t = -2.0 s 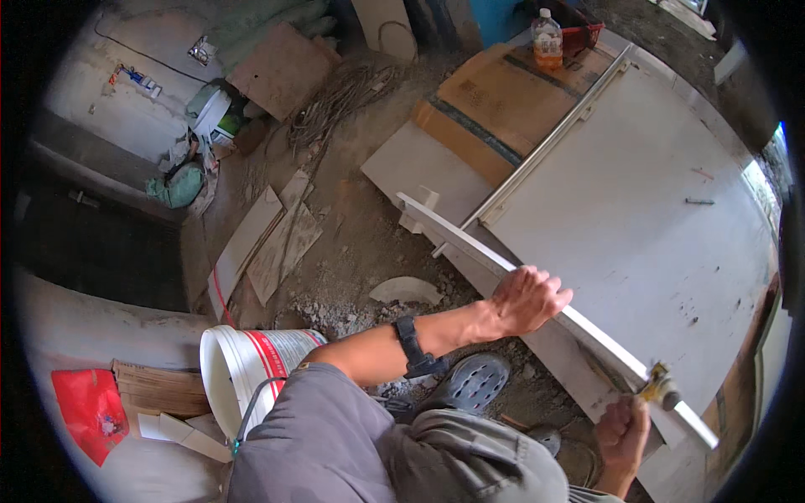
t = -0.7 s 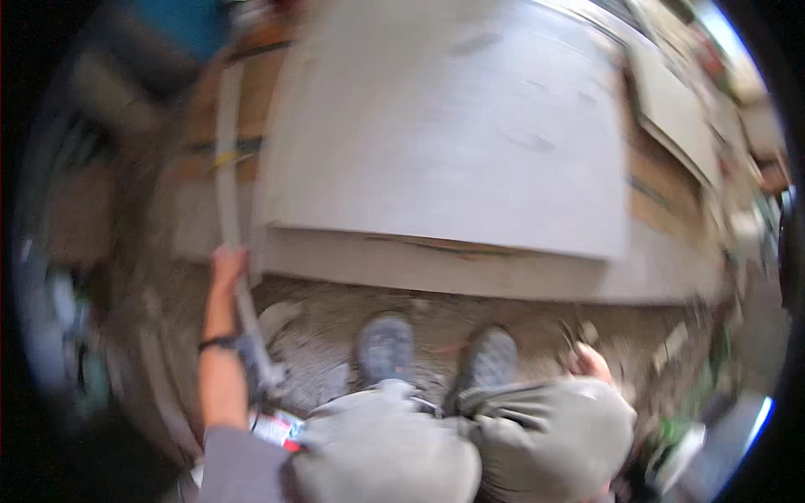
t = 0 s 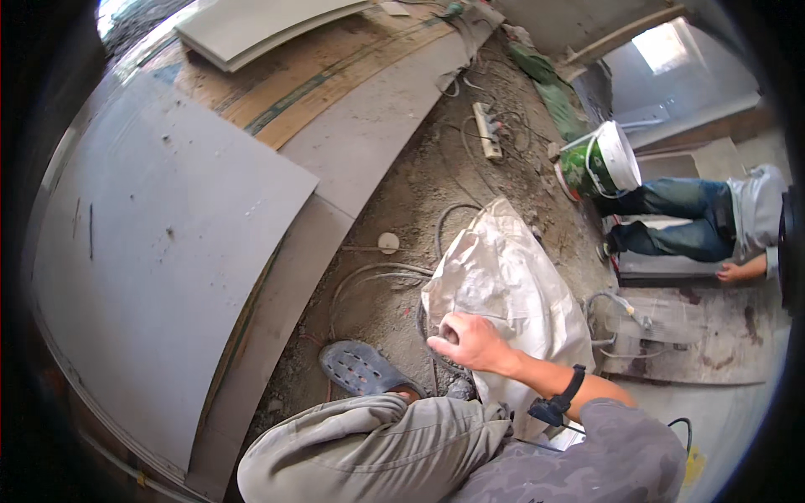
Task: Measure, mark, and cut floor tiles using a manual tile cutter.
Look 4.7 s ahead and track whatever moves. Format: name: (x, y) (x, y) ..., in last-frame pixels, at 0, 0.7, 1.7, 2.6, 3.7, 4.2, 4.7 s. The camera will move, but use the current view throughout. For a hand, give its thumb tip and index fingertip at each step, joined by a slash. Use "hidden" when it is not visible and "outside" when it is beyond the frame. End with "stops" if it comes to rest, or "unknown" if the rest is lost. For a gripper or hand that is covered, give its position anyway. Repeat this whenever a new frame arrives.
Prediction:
white woven sack: (513, 302) (550, 321) (511, 244) stops
left hand: (199, 464)/(192, 466) (197, 451)/(183, 448) (211, 476)/(188, 469) (301, 292)/(274, 262) (195, 364)/(160, 362) (163, 431)/(148, 426) (162, 436)/(148, 435)
right hand: (432, 342)/(449, 333) (536, 303)/(539, 294) (374, 291)/(373, 278) (299, 306)/(299, 300) (319, 163)/(330, 138) (181, 404)/(159, 392) (186, 243)/(178, 205)

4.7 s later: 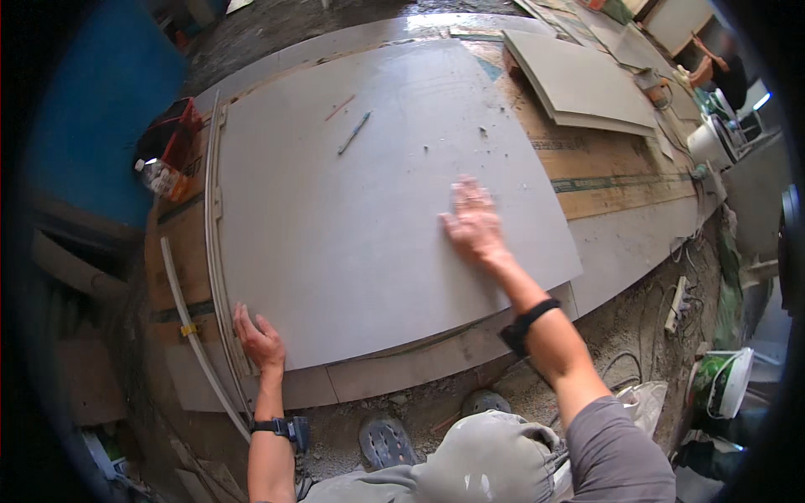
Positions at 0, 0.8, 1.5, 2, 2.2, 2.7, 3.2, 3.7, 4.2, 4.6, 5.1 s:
red pencil: (340, 108) (340, 108) (340, 108) (347, 99) (347, 96) (266, 199) (270, 207) (277, 212) (264, 220) stops
slim gray metal utility knife: (353, 133) (355, 130) (369, 102) (370, 104) (371, 100) (282, 208) (245, 180) (273, 83) (397, 52) (433, 50) (389, 92)
left hand: (258, 316)/(244, 303) (284, 206)/(263, 197) (289, 213)/(269, 203) (287, 219)/(266, 208) (288, 216)/(267, 205) (289, 217)/(281, 212) (283, 218)/(279, 219) (286, 224)/(281, 223) (274, 226)/(270, 223) stops
right hand: (447, 215)/(463, 182) (373, 130)/(368, 127) (375, 108)/(376, 103) (370, 114)/(378, 108) (375, 108)/(379, 107) (289, 203)/(292, 202) (253, 179)/(255, 176) (270, 95)/(272, 98) (401, 58)/(403, 60) (438, 52)/(440, 57) (394, 101)/(394, 104)

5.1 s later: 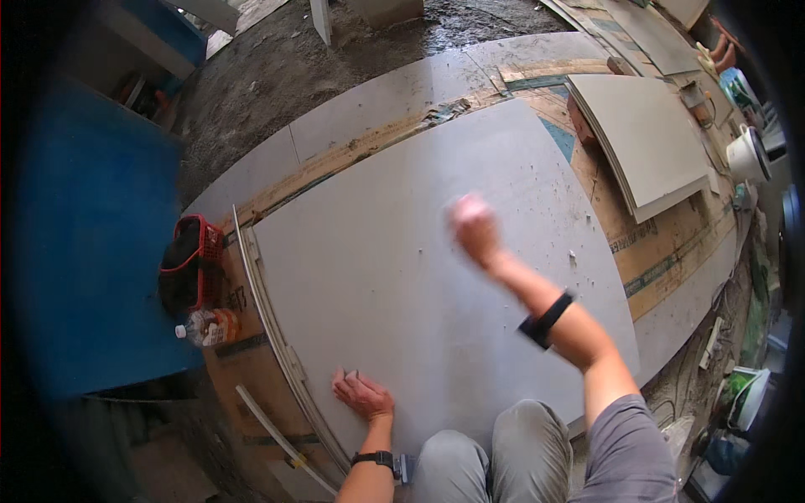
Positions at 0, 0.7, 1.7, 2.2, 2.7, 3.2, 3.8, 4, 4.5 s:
slim gray metal utility knife: (455, 207) (607, 196) (533, 308) (625, 263) (631, 236) (576, 194) (350, 238) (444, 171) (492, 174)
right hand: (462, 218)/(464, 222) (598, 204)/(596, 206) (548, 314)/(549, 316) (620, 278)/(618, 277) (624, 250)/(622, 247) (577, 206)/(575, 207) (364, 249)/(365, 245) (453, 185)/(453, 184) (504, 184)/(503, 184)

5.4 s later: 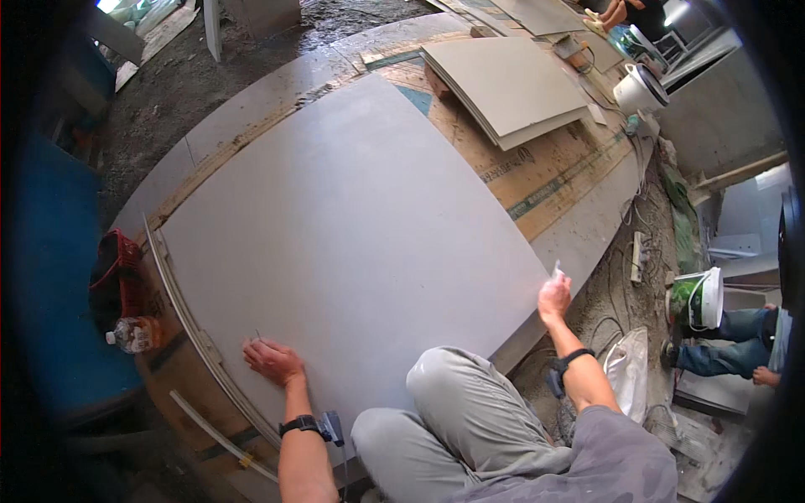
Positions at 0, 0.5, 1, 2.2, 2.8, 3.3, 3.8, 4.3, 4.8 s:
red pencil: (257, 337) hidden hidden (456, 403) (438, 419) (444, 412) stops
slim gray metal utility knife: (556, 270) (351, 339) (578, 249) (501, 367) (507, 349) stops
left hand: (266, 341)/(260, 340) (259, 333)/(248, 325) (309, 286)/(297, 270) (453, 408)/(449, 408) (430, 423)/(422, 423) (353, 407)/(344, 402) (432, 252)/(421, 244) (449, 204)/(446, 197) (450, 203)/(447, 197)
right hand: (551, 277)/(557, 271) (374, 338)/(376, 338) (578, 256)/(579, 255) (515, 365)/(510, 364) (544, 350)/(537, 338) (558, 222)/(560, 221) (517, 120)/(527, 127) (531, 115)/(531, 126) (522, 119)/(522, 131)

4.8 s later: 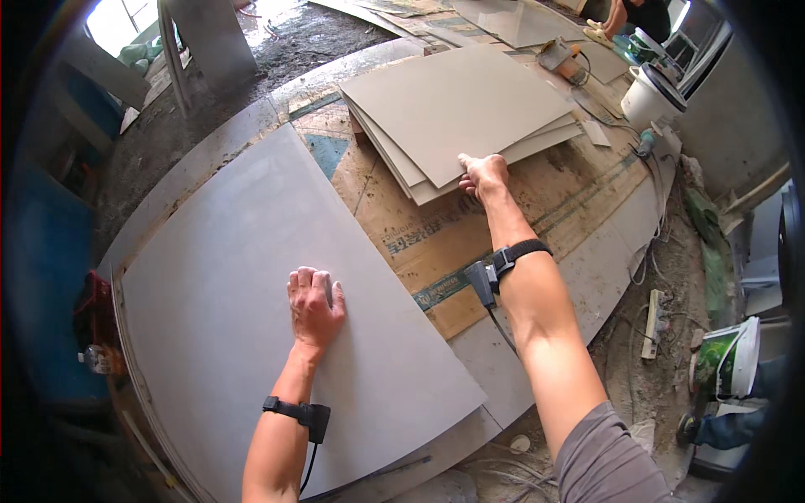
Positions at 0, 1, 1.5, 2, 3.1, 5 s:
beige rectangular tile: (458, 103) (452, 103) (453, 103) (455, 106) (443, 185) (438, 190)
left hand: (334, 286)/(327, 279) (336, 285)/(327, 280) (336, 285)/(328, 282) (340, 284)/(331, 279) (391, 268)/(392, 279) (406, 292)/(399, 284)
right hand: (464, 154)/(466, 170) (460, 169)/(463, 180) (451, 160)/(458, 174) (468, 167)/(474, 177) (418, 280)/(424, 290) (474, 254)/(476, 255)

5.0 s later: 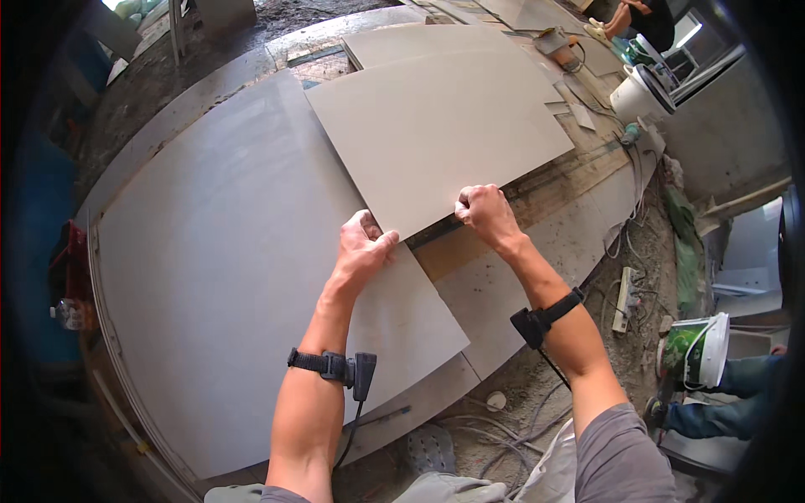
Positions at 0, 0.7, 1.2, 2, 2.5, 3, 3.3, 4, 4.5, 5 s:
red pencil: (352, 429) (352, 429) (352, 429) (352, 429) (352, 429) (352, 429) (352, 429) (352, 429) (356, 425) (195, 403)
beige rectangular tile: (438, 136) (431, 135) (423, 154) (318, 280) (234, 344) (214, 349) (211, 352) (252, 334) (247, 327) (257, 322)
left hand: (397, 232)/(388, 226) (387, 221)/(378, 219) (312, 207)/(318, 217) (204, 358)/(215, 376) (186, 421)/(199, 432) (172, 416)/(180, 423) (175, 422)/(182, 429) (310, 465)/(308, 463) (312, 459)/(308, 456) (171, 429)/(169, 426)
right hand: (462, 204)/(464, 205) (527, 174)/(520, 182) (526, 186)/(527, 194) (507, 234)/(502, 253) (411, 279)/(417, 301) (380, 283)/(386, 304) (374, 287)/(382, 307) (361, 294)/(380, 303) stops

